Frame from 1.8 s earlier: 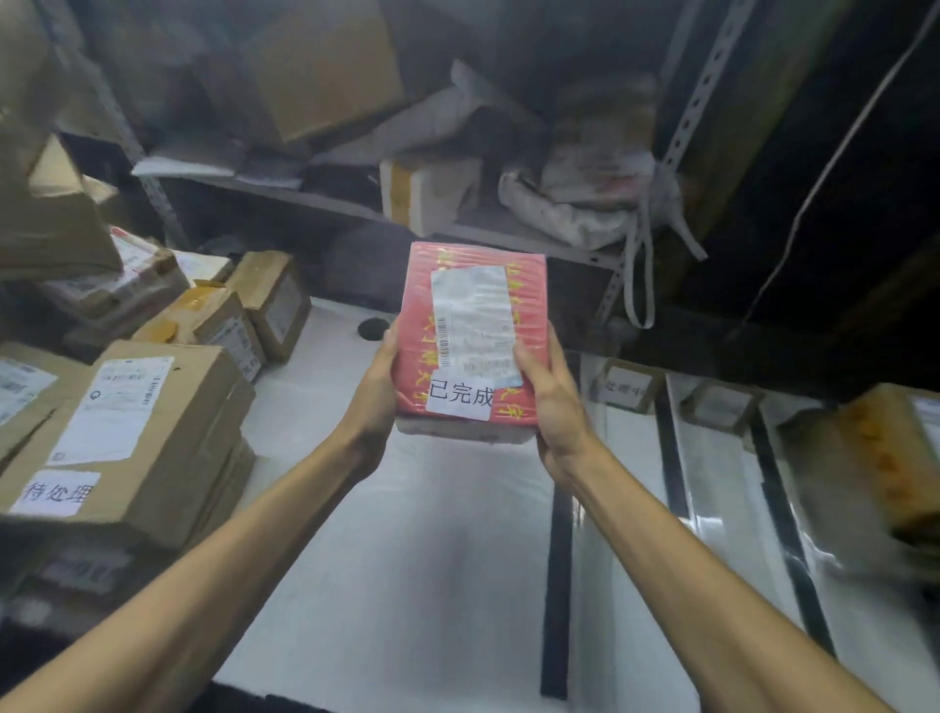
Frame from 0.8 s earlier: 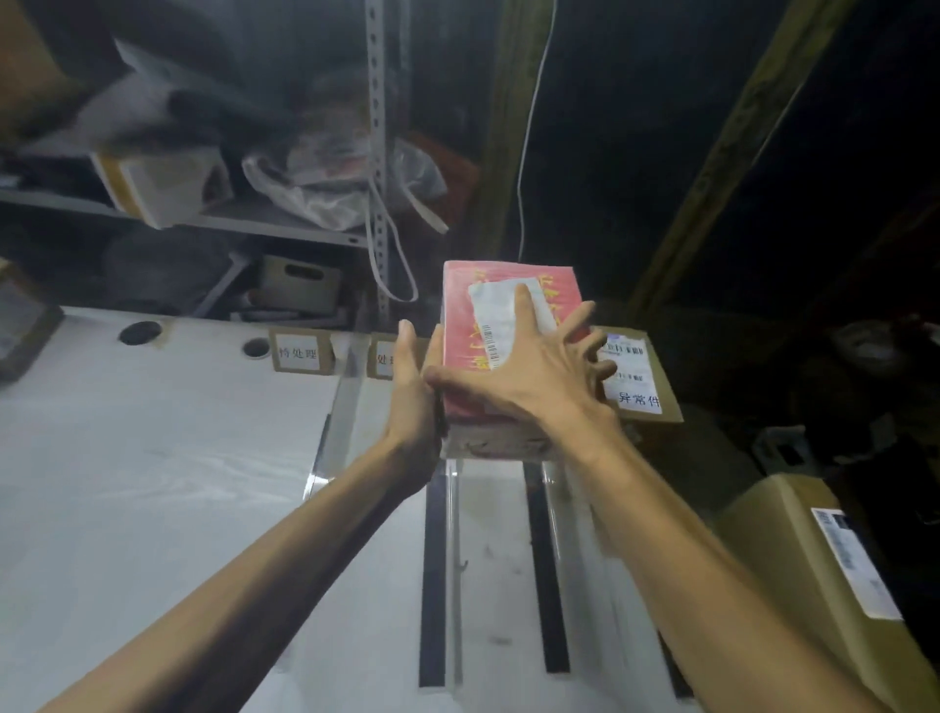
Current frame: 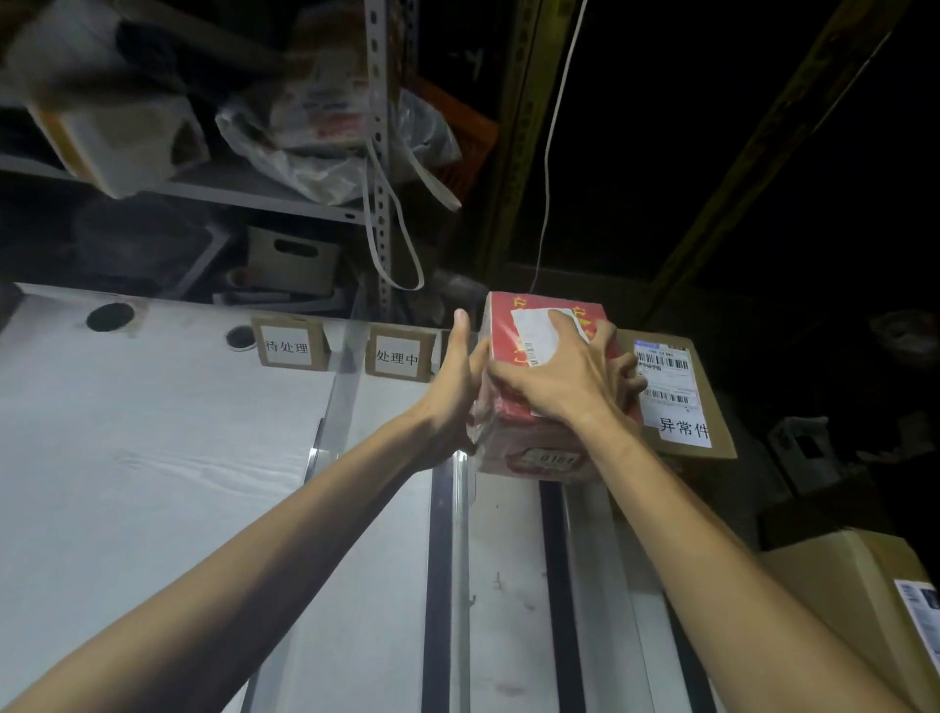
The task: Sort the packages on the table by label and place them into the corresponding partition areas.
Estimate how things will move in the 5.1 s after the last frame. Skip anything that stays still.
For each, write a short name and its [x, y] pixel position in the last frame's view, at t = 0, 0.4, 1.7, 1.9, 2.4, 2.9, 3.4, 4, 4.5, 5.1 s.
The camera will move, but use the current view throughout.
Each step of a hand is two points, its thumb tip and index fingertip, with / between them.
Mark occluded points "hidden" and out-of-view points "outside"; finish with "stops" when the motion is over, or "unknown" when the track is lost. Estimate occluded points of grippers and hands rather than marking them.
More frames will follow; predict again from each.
red printed box: [546, 382] [535, 399] [532, 446] stops
flat brown box labeled 待处理: outside outside outside outside outside outside outside outside [117, 504] [412, 466]
left hand: [465, 314]/[513, 330] [474, 321]/[512, 346] [276, 404]/[303, 405] outside/[37, 505] outside outside outside outside outside/[22, 503] [340, 449]/[402, 428]
right hand: [487, 363]/[554, 313] [475, 377]/[543, 332] [336, 357]/[327, 369] [103, 406]/[113, 412] outside outside outside outside [147, 421]/[209, 357] [477, 404]/[470, 354]

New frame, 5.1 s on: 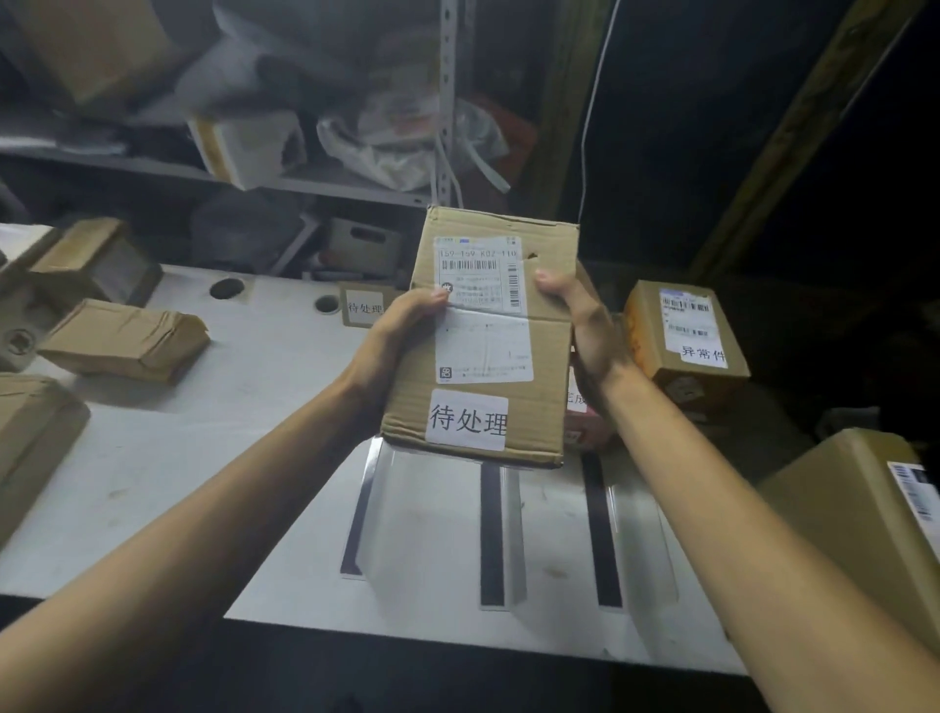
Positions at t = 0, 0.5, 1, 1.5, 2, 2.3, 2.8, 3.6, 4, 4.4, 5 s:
flat brown box labeled 待处理: [485, 335] [447, 314] [316, 347] [349, 380] [344, 372] [352, 370] stops
crumpled yellow-taped box labeled 异常件: [125, 343] [125, 343] [125, 343] [125, 343] [125, 343] [125, 343] [125, 343] [91, 336] [46, 266] [89, 269] [200, 309]
left hand: [447, 293]/[481, 296] [412, 268]/[438, 283] [290, 296]/[309, 312] [319, 328]/[337, 336] [294, 322]/[291, 320] [178, 299]/[204, 304] outside [17, 324]/[34, 310] outside/[15, 267] [12, 243]/[52, 256] [120, 272]/[138, 259]
right hand: [533, 279]/[526, 259] [481, 254]/[482, 239] [320, 294]/[354, 299] [338, 337]/[372, 333] [337, 320]/[358, 306] [213, 276]/[218, 287] [41, 284]/[60, 291] [78, 348]/[99, 311] [32, 245]/[42, 276] [61, 264]/[92, 226] [194, 284]/[191, 280]

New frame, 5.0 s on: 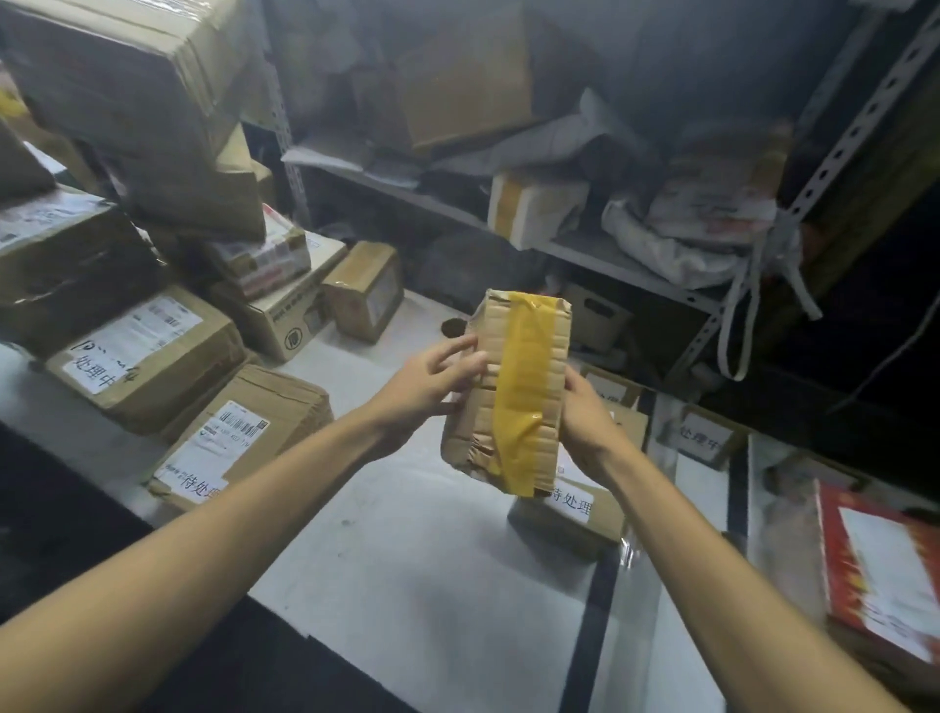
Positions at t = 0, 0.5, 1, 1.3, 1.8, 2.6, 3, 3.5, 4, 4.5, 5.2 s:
crumpled yellow-taped box labeled 异常件: [508, 391] [533, 444] [591, 418] [669, 436] [731, 529] outside outside outside outside stops
left hand: [487, 358]/[485, 336] [487, 358]/[518, 412] [521, 422]/[512, 405] [599, 485]/[580, 444] [727, 567]/[730, 510] outside outside outside outside outside/[917, 434] [222, 500]/[247, 474]
right hand: [524, 372]/[514, 362] [554, 396]/[525, 369] [635, 415]/[742, 390] [725, 416]/[714, 399] [838, 519]/[797, 480] outside outside outside outside outside [318, 461]/[313, 420]

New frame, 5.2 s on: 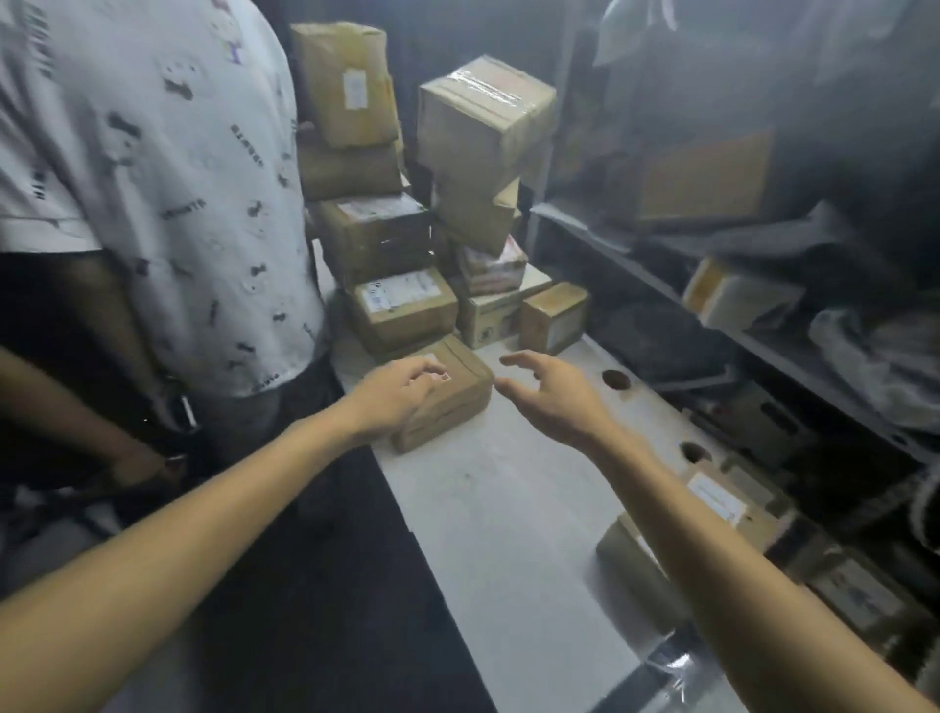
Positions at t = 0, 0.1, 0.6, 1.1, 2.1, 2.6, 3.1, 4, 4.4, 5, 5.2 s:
creased brown box labeled 待处理: [441, 393] [441, 393] [434, 402] [444, 413] [541, 362] [676, 450] [723, 513] hidden hidden [704, 502] [704, 502]
small brown box labeled 处理中: [404, 306] [404, 306] [404, 306] [404, 306] [404, 306] [404, 306] [404, 306] [404, 306] [415, 298] [432, 309] [467, 305]
left hand: [436, 372]/[449, 371] [410, 363]/[425, 361] [418, 361]/[420, 356] [424, 358]/[424, 356] [518, 340]/[509, 324] [648, 420]/[652, 415] [727, 475]/[703, 469] [417, 257]/[427, 263] [413, 287]/[415, 270] [444, 281]/[437, 283] [478, 278]/[469, 282]
right hand: [494, 375]/[498, 357] [464, 364]/[469, 347] [452, 377]/[483, 358] [463, 377]/[512, 361] [540, 335]/[583, 329] [599, 409]/[704, 398] [665, 466]/[754, 472] [450, 276]/[465, 281] [428, 293]/[453, 303] [462, 302]/[477, 303] [497, 298]/[517, 295]

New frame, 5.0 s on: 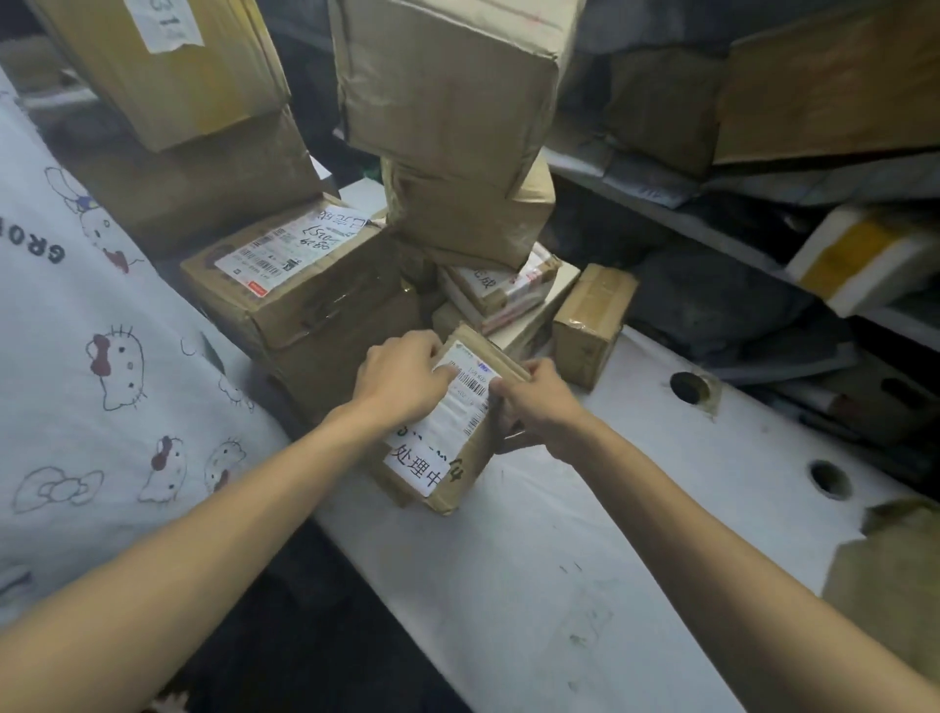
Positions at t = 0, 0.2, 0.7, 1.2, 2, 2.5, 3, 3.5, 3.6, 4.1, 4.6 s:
small brown box labeled 处理中: [452, 419] [525, 415] [865, 449] outside outside outside outside outside outside outside outside
left hand: [456, 362]/[441, 363] [526, 356]/[508, 362] [833, 347]/[800, 362] outside unknown
right hand: [493, 385]/[514, 373] [564, 380]/[588, 358] [897, 408]/[886, 356] outside outside outside outside outside outside outside outside

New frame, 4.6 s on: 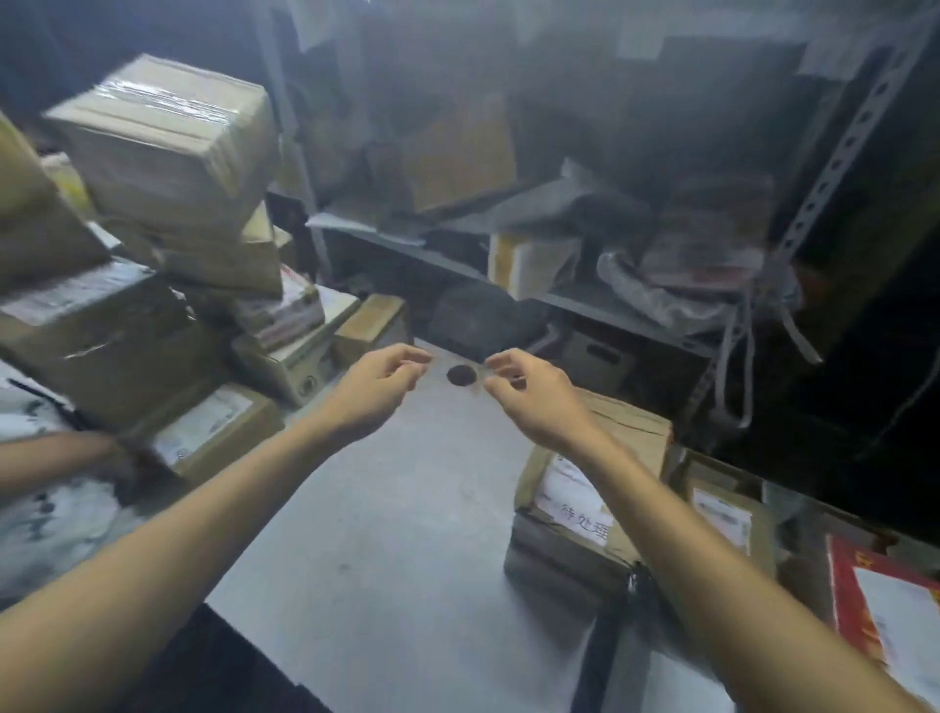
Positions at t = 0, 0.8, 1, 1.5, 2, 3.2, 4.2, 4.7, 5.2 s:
small brown box labeled 已完成: [373, 331] [373, 331] [383, 342] [388, 349] [390, 349] [467, 359] [791, 477] [887, 547] [855, 542]
left hand: [418, 364]/[433, 359] [340, 350]/[355, 344] [357, 337]/[365, 327] [383, 338]/[371, 314] [353, 309]/[343, 290] [397, 329]/[401, 327] [851, 476]/[813, 457] outside outside
right hand: [487, 375]/[485, 365] [371, 348]/[377, 347] [377, 345]/[379, 348] [378, 355]/[385, 351] [386, 328]/[408, 321] [467, 333]/[496, 317] outside outside outside

